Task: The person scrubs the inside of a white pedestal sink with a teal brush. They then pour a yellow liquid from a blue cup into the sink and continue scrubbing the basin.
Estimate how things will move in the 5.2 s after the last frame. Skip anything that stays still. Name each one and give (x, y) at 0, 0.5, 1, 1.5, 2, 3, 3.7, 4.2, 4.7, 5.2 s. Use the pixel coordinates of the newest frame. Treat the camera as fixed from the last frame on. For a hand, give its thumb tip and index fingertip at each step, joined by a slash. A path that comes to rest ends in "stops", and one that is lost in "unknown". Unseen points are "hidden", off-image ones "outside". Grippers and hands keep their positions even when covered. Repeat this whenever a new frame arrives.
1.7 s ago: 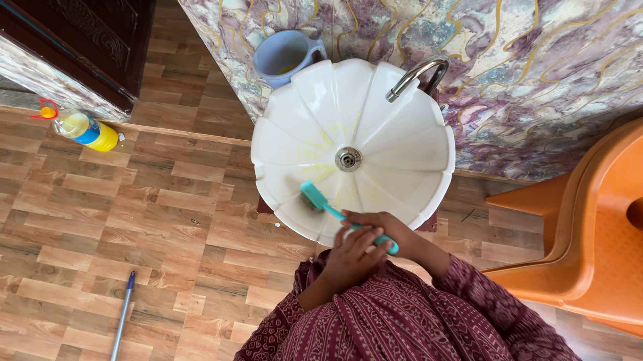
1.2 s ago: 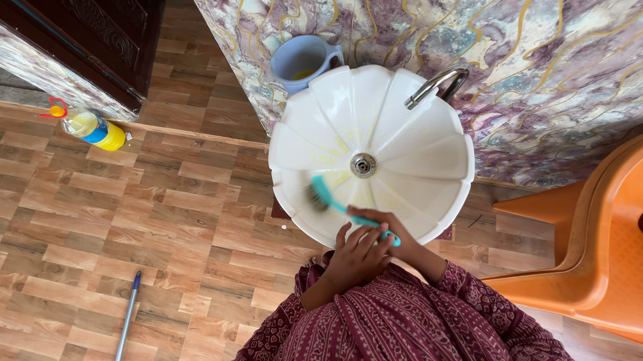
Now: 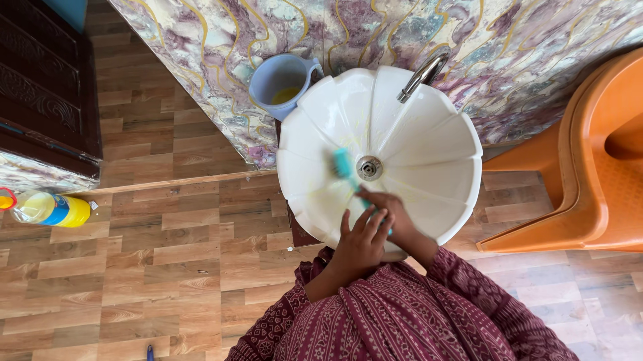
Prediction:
teal scrub brush: (360, 192) (360, 190) (353, 185) (337, 177) (342, 163) (346, 182) (343, 210) (367, 195) (361, 198) (343, 217)
left hand: (386, 242)/(390, 221) (381, 241)/(384, 217) (373, 230)/(378, 213) (376, 227)/(374, 212) (377, 222)/(373, 204) (375, 231)/(389, 203) (395, 250)/(404, 226) (401, 255)/(410, 230) (396, 257)/(408, 234) (397, 267)/(409, 249)
right hand: (361, 213)/(356, 189) (362, 213)/(356, 195) (362, 219)/(357, 182) (353, 187)/(344, 180) (359, 185)/(352, 167) (362, 213)/(358, 185) (364, 236)/(350, 206) (382, 224)/(374, 205) (374, 222)/(364, 205) (362, 231)/(355, 217)

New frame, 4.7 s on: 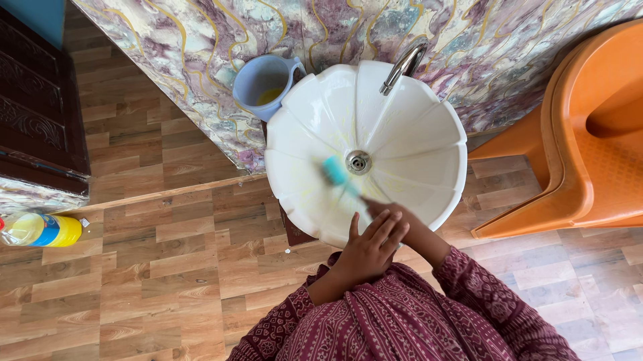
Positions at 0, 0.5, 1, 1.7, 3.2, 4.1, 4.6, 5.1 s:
teal scrub brush: (356, 194) (340, 213) (360, 196) (383, 202) (406, 169) (403, 162) (402, 153) (410, 150)
left hand: (394, 248)/(404, 225) (396, 258)/(406, 239) (385, 238)/(376, 206) (387, 220)/(387, 194) (426, 194)/(411, 175) (423, 191)/(411, 169) (421, 182)/(408, 158) (423, 167)/(410, 145)
right hand: (371, 215)/(360, 200) (360, 225)/(351, 213) (374, 223)/(367, 205) (405, 203)/(390, 195) (433, 202)/(424, 188) (431, 199)/(422, 183) (420, 190)/(409, 176) (435, 169)/(418, 156)

